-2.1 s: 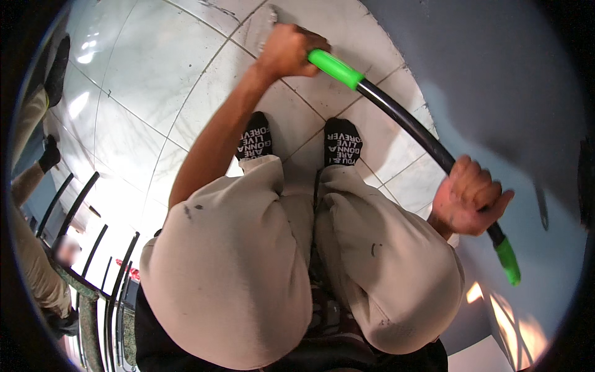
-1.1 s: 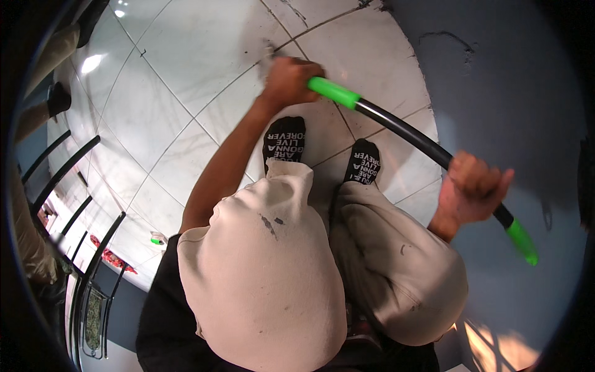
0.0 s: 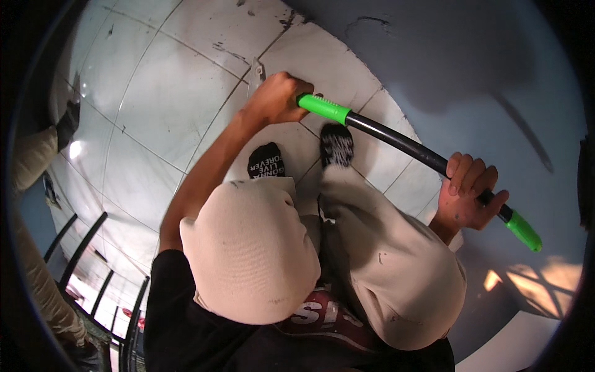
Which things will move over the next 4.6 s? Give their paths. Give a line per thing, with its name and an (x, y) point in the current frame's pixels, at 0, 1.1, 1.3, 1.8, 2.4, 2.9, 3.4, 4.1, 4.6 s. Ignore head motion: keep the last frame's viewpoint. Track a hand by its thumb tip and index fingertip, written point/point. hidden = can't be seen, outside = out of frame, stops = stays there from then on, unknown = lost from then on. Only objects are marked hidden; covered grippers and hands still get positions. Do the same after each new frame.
green and black long-handled floor scraper: (364, 124) (328, 109) (376, 105) (414, 125) (410, 138) (417, 148) (414, 146) (421, 153) (411, 140)
left hand: (305, 102)/(305, 98) (271, 94)/(247, 97) (320, 80)/(303, 76) (366, 95)/(361, 93) (363, 105)/(363, 101) (371, 113)/(370, 109) (366, 110)/(364, 106) (375, 117)/(373, 114) (361, 104)/(357, 101)
right hand: (502, 189)/(466, 193) (467, 161)/(427, 141) (516, 202)/(492, 182) (525, 211)/(511, 214) (512, 214)/(491, 232) (509, 226)/(491, 243) (507, 226)/(490, 243) (513, 233)/(495, 251) (506, 217)/(491, 236)

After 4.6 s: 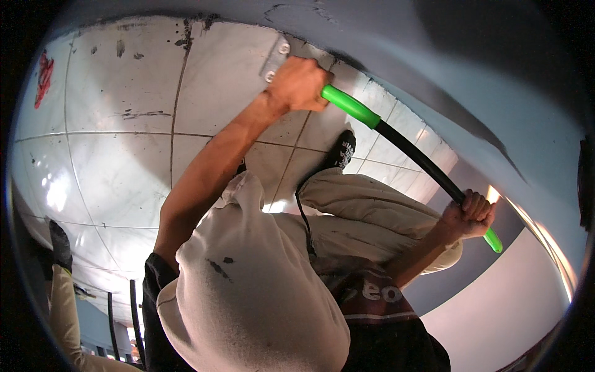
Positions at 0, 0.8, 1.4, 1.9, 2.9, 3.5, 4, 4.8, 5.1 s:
green and black long-handled floor scraper: (388, 132) (394, 137) (379, 126) (358, 117) (328, 104) (297, 90) (330, 100) (320, 100) (322, 97)
left hand: (320, 93)/(314, 87) (330, 97)/(328, 93) (307, 87)/(303, 80) (286, 81)/(282, 74) (252, 73)/(249, 65) (228, 68)/(220, 59) (256, 74)/(249, 63) (243, 72)/(239, 65) (245, 68)/(240, 61)
right hand: (495, 205)/(478, 222) (498, 218)/(480, 234) (492, 204)/(474, 221) (488, 194)/(471, 215) (487, 186)/(468, 208) (464, 166)/(446, 190) (476, 179)/(459, 202) (458, 164)/(445, 185) (472, 171)/(455, 193)

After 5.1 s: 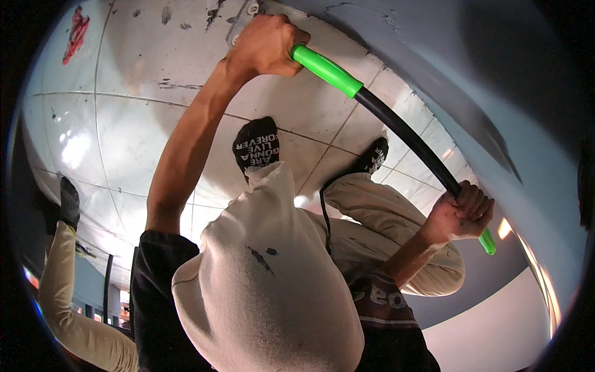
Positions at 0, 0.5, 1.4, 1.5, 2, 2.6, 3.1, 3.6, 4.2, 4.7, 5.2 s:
green and black long-handled floor scraper: (370, 102) (376, 110) (373, 108) (372, 107) (372, 109) (399, 132) (389, 138) (367, 112) (369, 108) (379, 115) (339, 134)
left hand: (295, 58)/(291, 50) (301, 69)/(299, 55) (296, 63)/(297, 51) (298, 64)/(299, 52) (297, 63)/(299, 50) (329, 80)/(328, 70) (320, 89)/(321, 75) (296, 66)/(291, 56) (301, 63)/(295, 54) (303, 73)/(298, 60) (271, 103)/(269, 89)
right hand: (495, 202)/(476, 220) (505, 219)/(481, 238) (496, 209)/(474, 227) (496, 210)/(475, 229) (492, 210)/(471, 227) (500, 235)/(479, 251) (497, 242)/(472, 256) (489, 211)/(467, 229) (497, 211)/(475, 231) (499, 211)/(480, 228) (499, 221)/(475, 242)

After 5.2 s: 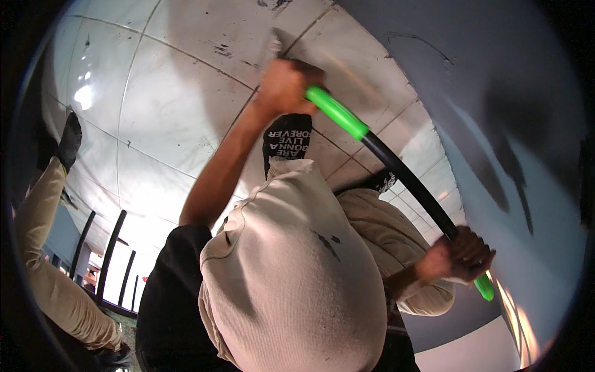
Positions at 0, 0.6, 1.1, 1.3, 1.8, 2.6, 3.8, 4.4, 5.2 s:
green and black long-handled floor scraper: (376, 146) (365, 149) (323, 125) (362, 147) (363, 143) (392, 136) (362, 93) (377, 100) (404, 148)
left hand: (317, 102)/(319, 89) (315, 97)/(316, 89) (283, 75)/(275, 69) (308, 94)/(299, 82) (304, 90)/(291, 79) (328, 87)/(324, 79) outside outside (198, 57)/(204, 28)
right hand: (493, 251)/(470, 266) (500, 288)/(472, 299) (483, 290)/(451, 294) (494, 297)/(468, 304) (498, 290)/(482, 279) unknown

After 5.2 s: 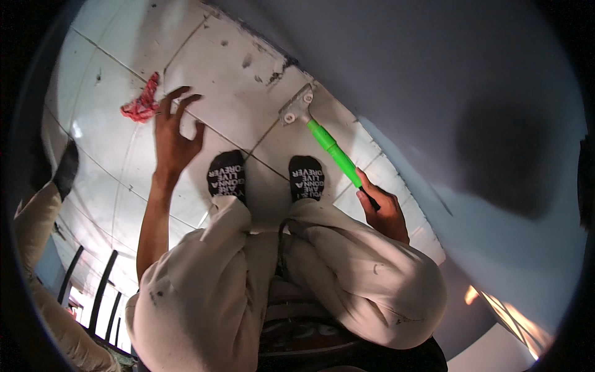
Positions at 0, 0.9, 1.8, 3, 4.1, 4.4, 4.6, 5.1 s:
green and black long-handled floor scraper: (368, 196) (375, 181) (381, 190) (376, 191) (357, 168) (378, 193) (379, 196) (369, 183)
left hand: (192, 122)/(198, 97) (328, 124)/(324, 117) (330, 140)/(330, 130) (324, 140)/(325, 129) (302, 116)/(302, 106) (326, 140)/(327, 130) (328, 140)/(329, 132) (314, 129)/(317, 119)
right hand: (359, 193)/(358, 169) (365, 174)/(357, 144) (372, 183)/(367, 156) (365, 182)/(360, 155) (346, 159)/(341, 132) (364, 183)/(363, 158) (366, 186)/(366, 160) (355, 175)/(353, 148)

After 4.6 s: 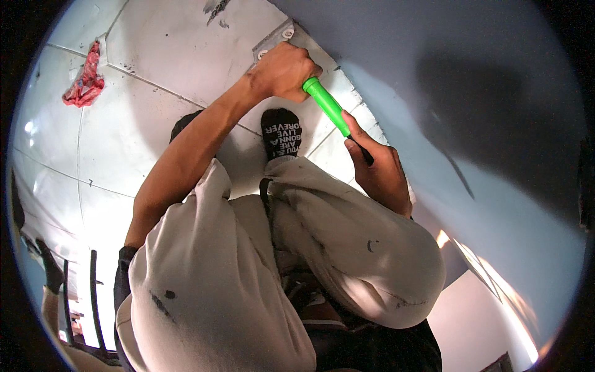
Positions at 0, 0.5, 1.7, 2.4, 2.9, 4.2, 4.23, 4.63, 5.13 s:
green and black long-handled floor scraper: (362, 151) (351, 138) (350, 140) (341, 129) (342, 128) (331, 114) (332, 113) (331, 106) (328, 102)
left hand: (301, 88)/(302, 79) (285, 77)/(289, 65) (287, 79)/(288, 68) (275, 68)/(277, 58) (275, 68)/(277, 56) (256, 56)/(258, 45) (257, 57)/(260, 46) (254, 53)/(257, 37) (251, 50)/(253, 36)
right hand: (349, 143)/(348, 114) (337, 131)/(334, 102) (337, 133)/(334, 104) (329, 124)/(324, 95) (328, 122)/(323, 91) (314, 106)/(309, 75) (315, 107)/(310, 76) (313, 101)/(307, 68) (311, 97)/(305, 65)

